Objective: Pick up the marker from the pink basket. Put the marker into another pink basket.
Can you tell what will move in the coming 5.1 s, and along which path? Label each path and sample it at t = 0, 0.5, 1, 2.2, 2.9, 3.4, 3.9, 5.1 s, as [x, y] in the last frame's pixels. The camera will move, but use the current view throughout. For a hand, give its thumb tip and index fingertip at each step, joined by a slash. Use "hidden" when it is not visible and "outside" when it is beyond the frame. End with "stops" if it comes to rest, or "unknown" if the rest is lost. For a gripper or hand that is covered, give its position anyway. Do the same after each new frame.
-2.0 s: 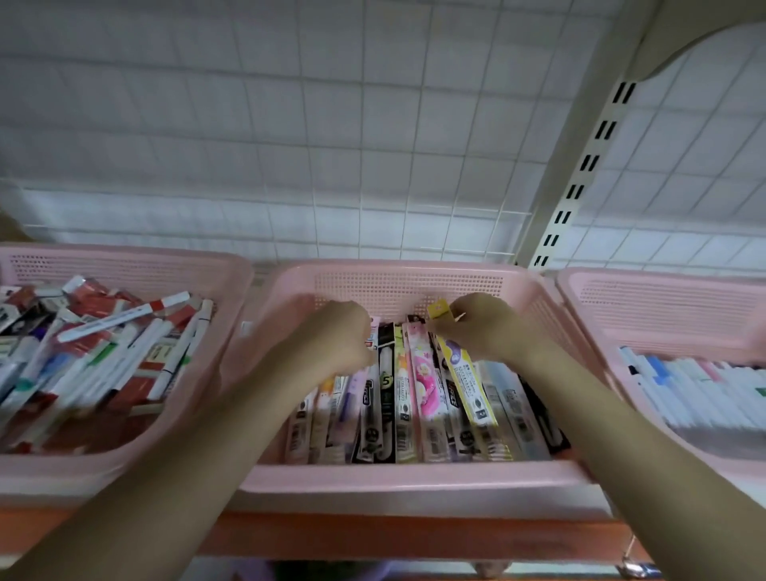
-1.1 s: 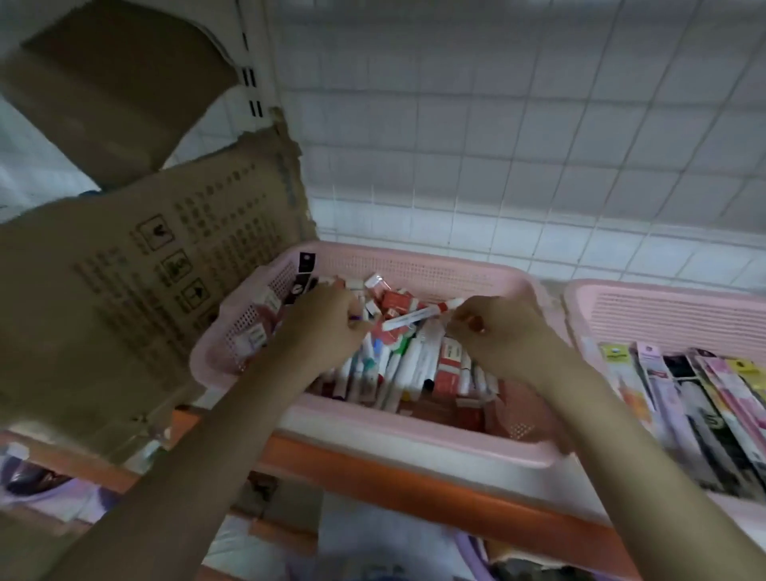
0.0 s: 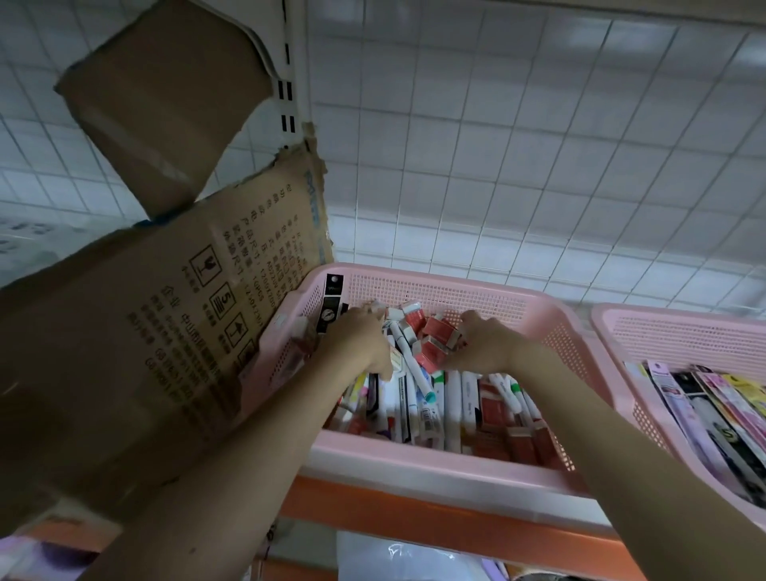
bunch of white and orange refill packets: hidden [373, 341] [366, 339] [405, 334] [441, 261] outside outside outside
handful of red and white erasers: hidden hidden hidden [449, 356] [460, 329] outside outside outside
white marker with pink tip: hidden hidden [380, 319] [422, 321] [457, 240] outside outside outside
left hand: [383, 374]/[361, 320] [398, 386]/[359, 343] [393, 351]/[353, 335] [416, 353]/[403, 334] [467, 275]/[457, 286] outside outside outside
right hand: [435, 366]/[459, 325] [425, 365]/[419, 310] [427, 372]/[401, 318] [423, 363]/[445, 350] [446, 336]/[469, 345] outside outside outside

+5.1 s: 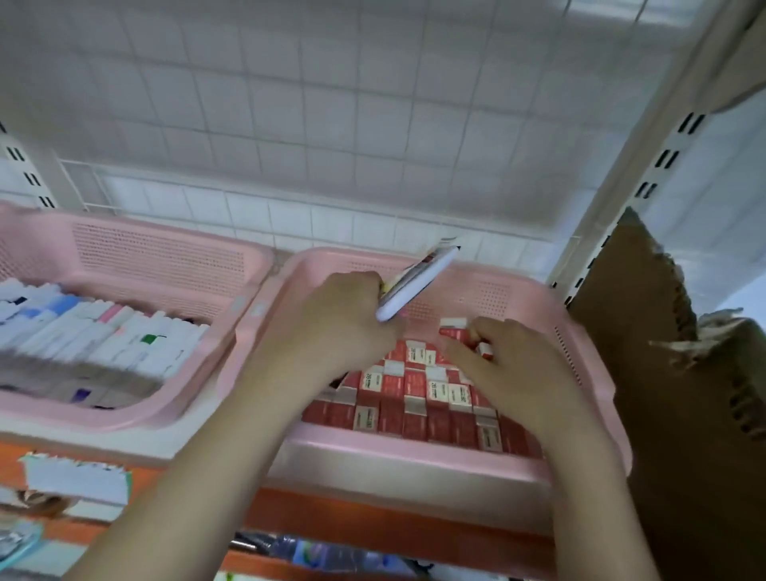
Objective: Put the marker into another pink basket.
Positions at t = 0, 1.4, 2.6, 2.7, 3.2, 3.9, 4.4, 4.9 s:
bunch of white and orange refill packets: [389, 300] [399, 342] [395, 312] [391, 318] [395, 334] [387, 338] [398, 283] [389, 295]
handful of red and white erasers: [463, 337] [459, 362] [444, 360] [441, 357] [459, 367] [458, 375] [460, 370] [461, 367]
white marker with pink tip: [415, 285] [416, 351] [409, 330] [404, 333] [412, 346] [418, 360] [412, 329] [409, 337]
left hand: [405, 311]/[385, 318] [410, 387]/[395, 353] [393, 339]/[388, 327] [389, 354]/[383, 334] [380, 390]/[403, 342] [380, 389]/[374, 368] [396, 321]/[392, 296] [379, 329]/[371, 313]
right hand: [435, 333]/[466, 363] [451, 324]/[465, 332] [434, 373]/[458, 364] [426, 373]/[446, 340] [455, 389]/[453, 346] stops

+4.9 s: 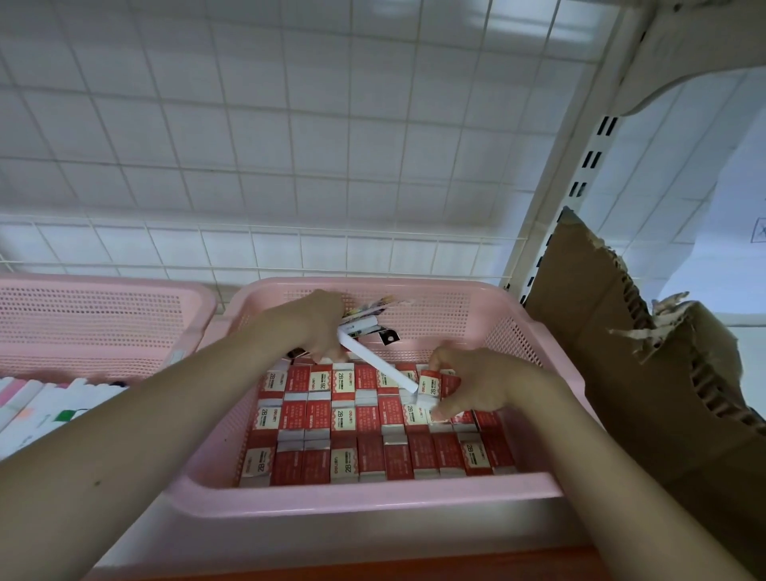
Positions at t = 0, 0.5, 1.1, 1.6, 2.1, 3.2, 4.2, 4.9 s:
bunch of white and orange refill packets: [349, 321] [346, 324] [252, 278] [257, 278] [272, 286] [113, 273] outside outside
handful of red and white erasers: [433, 386] [431, 386] [366, 350] [344, 352] [375, 352] hidden hidden hidden
white marker with pink tip: [376, 362] [387, 349] [280, 259] [273, 265] [280, 278] [228, 372] outside outside
white marker: hidden hidden hidden hidden hidden [106, 297] outside outside
black pen refill packet: [353, 341] [325, 313] [278, 264] [279, 278] [286, 286] [130, 270] outside outside
left hand: [343, 359]/[333, 343] [387, 349]/[370, 346] [296, 260]/[288, 285] [294, 268]/[289, 287] [303, 280]/[296, 294] [136, 309]/[106, 303] outside outside
right hand: [432, 415]/[424, 369] [432, 414]/[423, 368] [385, 357]/[371, 341] [338, 340]/[336, 337] [382, 330]/[381, 329] [176, 237]/[176, 277] outside [20, 356]/[22, 366]

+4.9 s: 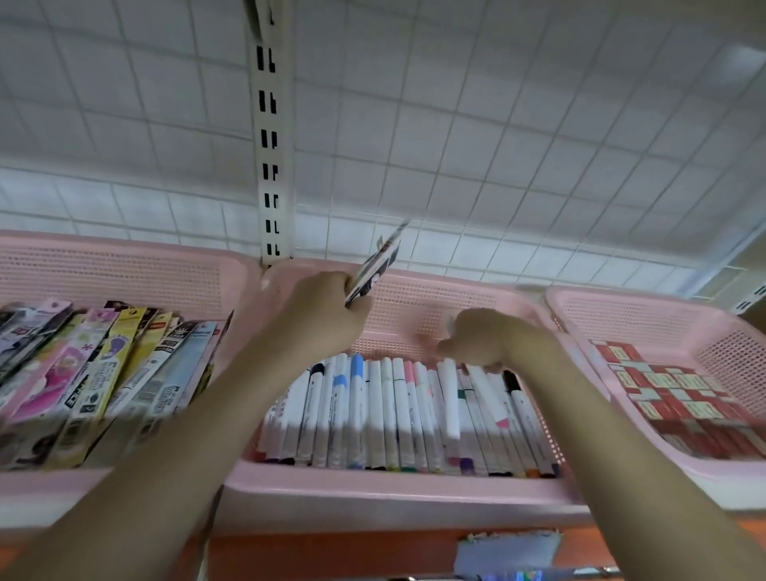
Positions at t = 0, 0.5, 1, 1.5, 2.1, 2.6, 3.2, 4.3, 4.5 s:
bunch of white and orange refill packets: [363, 281] [368, 294] [368, 309] [378, 313] [412, 314] [287, 266] outside outside outside
white marker with pink tip: [486, 393] [467, 411] [448, 400] [460, 417] [472, 429] hidden hidden hidden hidden
white marker: [450, 401] [441, 423] [441, 423] [441, 423] [441, 423] hidden hidden hidden hidden
black pen refill packet: [369, 279] [376, 287] [380, 301] [392, 331] [501, 341] [411, 294] [106, 251] [62, 356] [57, 384]
clear refill packet with black header: hidden hidden hidden [363, 315] [392, 317] [303, 256] [149, 312] [112, 375] [112, 375]
left hand: [367, 286]/[364, 290] [373, 295]/[371, 302] [375, 309]/[378, 318] [392, 308]/[396, 330] [427, 285]/[435, 318] [305, 229]/[320, 250] outside/[1, 234] outside [9, 365]/outside
right hand: [436, 342]/[451, 352] [410, 347]/[464, 364] [458, 347]/[444, 319] [441, 369]/[421, 351] [501, 286]/[486, 290] [389, 265]/[376, 279] [110, 224]/[121, 245] [79, 323]/[92, 304] [51, 364]/[107, 350]

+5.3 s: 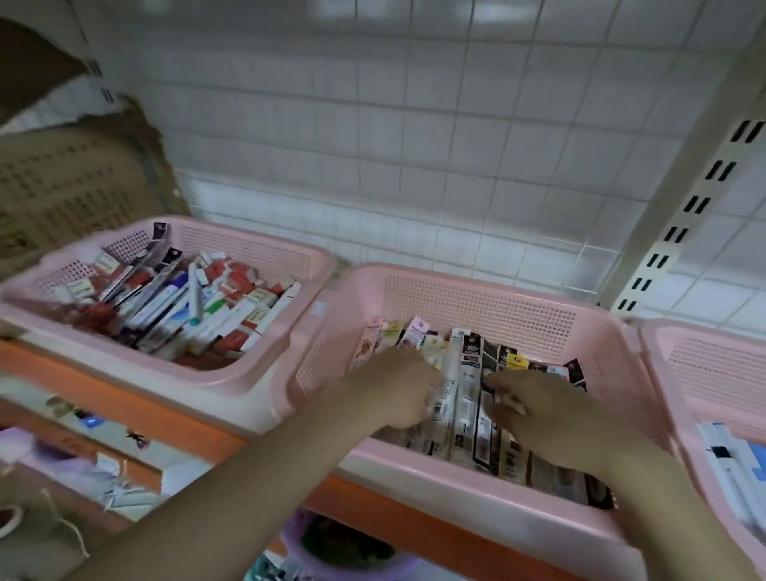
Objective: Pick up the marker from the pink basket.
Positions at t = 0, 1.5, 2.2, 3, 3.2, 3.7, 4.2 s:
black pen refill packet: [487, 410] hidden [471, 398] stops
bunch of green and black refill packets: [138, 278] [106, 265] [127, 276] [135, 279] [143, 277] [115, 242] [95, 210]
lilac pen refill packet: hidden hidden hidden [174, 289] [182, 290] [159, 264] [149, 242]
pair of white markers, one purple-capped: hidden hidden hidden hidden hidden [159, 294] [136, 265]
white marker and red eraser bunch: hidden hidden hidden hidden hidden [210, 339] [222, 304]
left hand: [417, 395]/[434, 390] [153, 304]/[140, 257] [170, 300]/[159, 300] [166, 301]/[153, 298] [166, 311]/[172, 286] [168, 263]/[165, 263] [160, 224]/[152, 225]
right hand: [480, 395]/[474, 390] [201, 300]/[204, 281] [185, 294]/[220, 337] [205, 320]/[252, 292] [200, 310]/[241, 290] [202, 318]/[227, 306] [219, 293]/[218, 299]

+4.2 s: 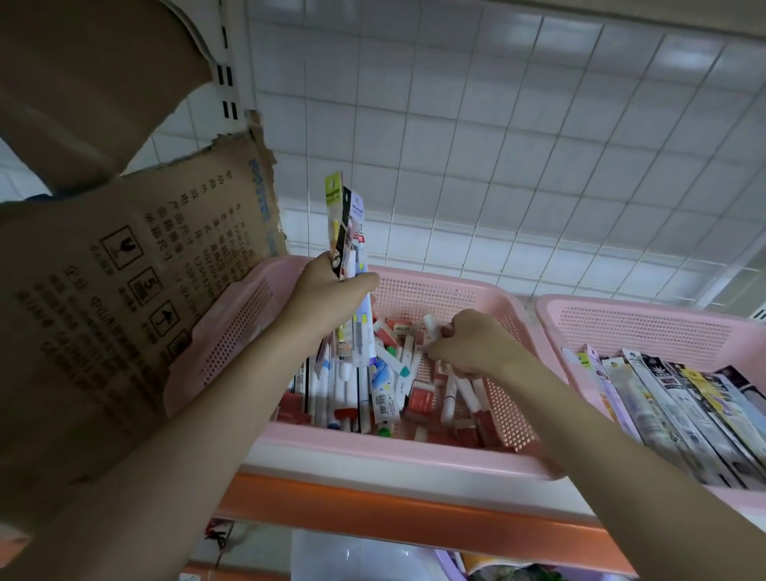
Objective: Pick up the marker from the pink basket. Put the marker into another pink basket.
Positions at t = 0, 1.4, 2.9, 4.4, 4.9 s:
bunch of green and black refill packets: [341, 264] [754, 330] [658, 330] [756, 306] [757, 396]
lilac pen refill packet: [360, 294] outside outside outside outside
pair of white markers, one purple-capped: [347, 323] [731, 417] [658, 375] [627, 410] [694, 384]
white marker and red eraser bunch: [449, 357] outside [759, 362] outside outside
left hand: [373, 271]/[366, 273] outside [697, 343]/[687, 348] [655, 356]/[651, 338] outside/[733, 352]
right hand: [432, 344]/[447, 352] outside [722, 369]/[719, 357] outside outside

